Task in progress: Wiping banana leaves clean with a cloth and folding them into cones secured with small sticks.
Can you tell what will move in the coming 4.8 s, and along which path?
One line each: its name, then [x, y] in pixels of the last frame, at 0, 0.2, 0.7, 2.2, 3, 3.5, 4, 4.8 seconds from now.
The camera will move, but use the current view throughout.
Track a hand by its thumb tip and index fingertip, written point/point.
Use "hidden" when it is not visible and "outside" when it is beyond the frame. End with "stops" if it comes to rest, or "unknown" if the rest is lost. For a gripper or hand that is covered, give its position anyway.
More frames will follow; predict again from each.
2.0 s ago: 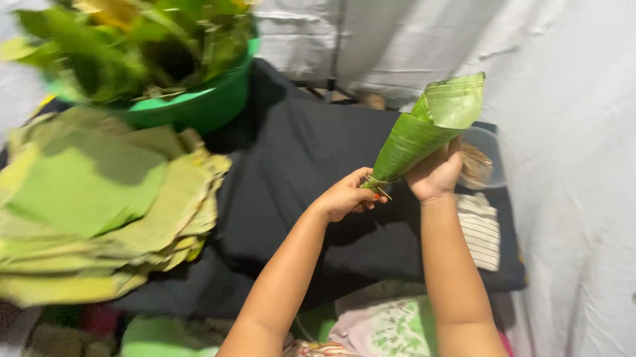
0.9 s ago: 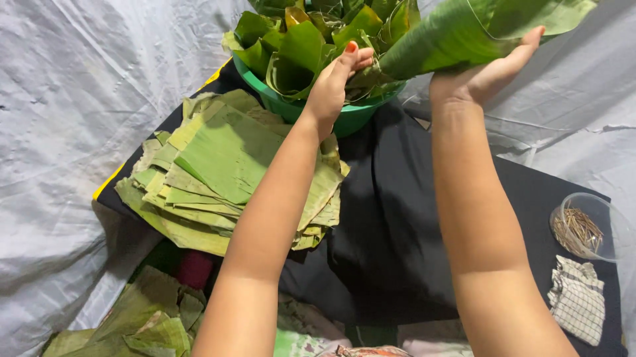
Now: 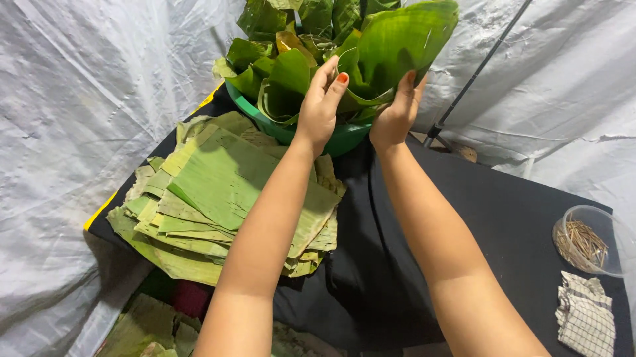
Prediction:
banana leaf cone: [397, 52] [378, 57] [357, 76] [347, 98] stops
flat green banana leaf piece: [227, 178] [227, 178] [227, 178] [225, 167] [297, 189] [448, 231] [491, 248] [490, 250]
white checked cloth: [586, 315] [586, 315] [586, 315] [586, 315] [586, 315] [586, 315] [586, 315] [595, 290]
left hand: [342, 77]/[338, 57] [339, 85]/[335, 58] [327, 103]/[318, 73] [190, 174]/[158, 166] [239, 196]/[233, 176] [384, 227]/[386, 192] [418, 241]/[418, 236] [427, 251]/[429, 246]
right hand: [411, 73]/[407, 49] [395, 75]/[391, 56] [366, 89]/[364, 75] [269, 208]/[265, 186] [351, 214]/[349, 212] [491, 260]/[489, 262] [558, 283]/[550, 274] [578, 286]/[587, 281]

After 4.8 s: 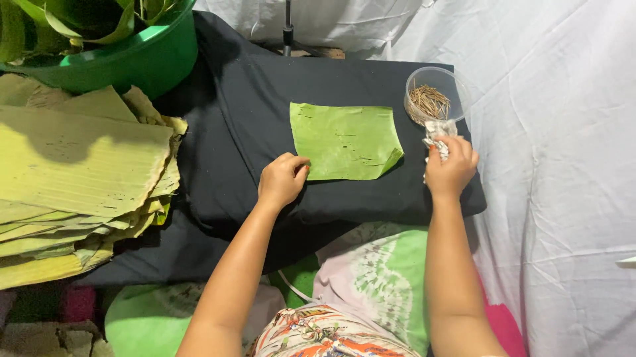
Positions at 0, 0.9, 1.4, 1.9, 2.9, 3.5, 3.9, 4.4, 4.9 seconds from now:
white checked cloth: [439, 144] [352, 147] [388, 145] [324, 139] [321, 127] [376, 121] [343, 119] [366, 149] [410, 139]
right hand: [433, 147]/[437, 140] [342, 160]/[347, 140] [382, 151]/[383, 140] [314, 155]/[316, 133] [316, 146]/[312, 130] [365, 133]/[368, 117] [347, 144]/[342, 127] [358, 167]/[361, 148] [403, 149]/[408, 136]

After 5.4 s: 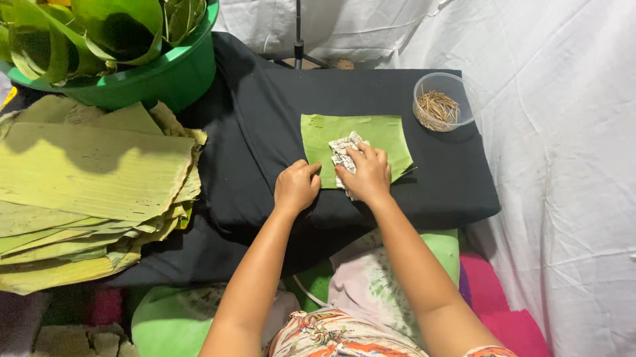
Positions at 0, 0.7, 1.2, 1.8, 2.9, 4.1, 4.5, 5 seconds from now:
white checked cloth: [347, 157] [358, 169] [348, 156] [299, 117] [303, 131] [311, 115] [324, 122] [318, 139]
left hand: [316, 175]/[319, 166] [315, 172]/[314, 156] [384, 194]/[381, 172] [311, 131]/[301, 119] [330, 158]/[327, 140] [333, 143]/[331, 126] [342, 149]/[342, 131] [348, 171]/[343, 153]
right hand: [339, 170]/[348, 151] [408, 169]/[409, 165] stops

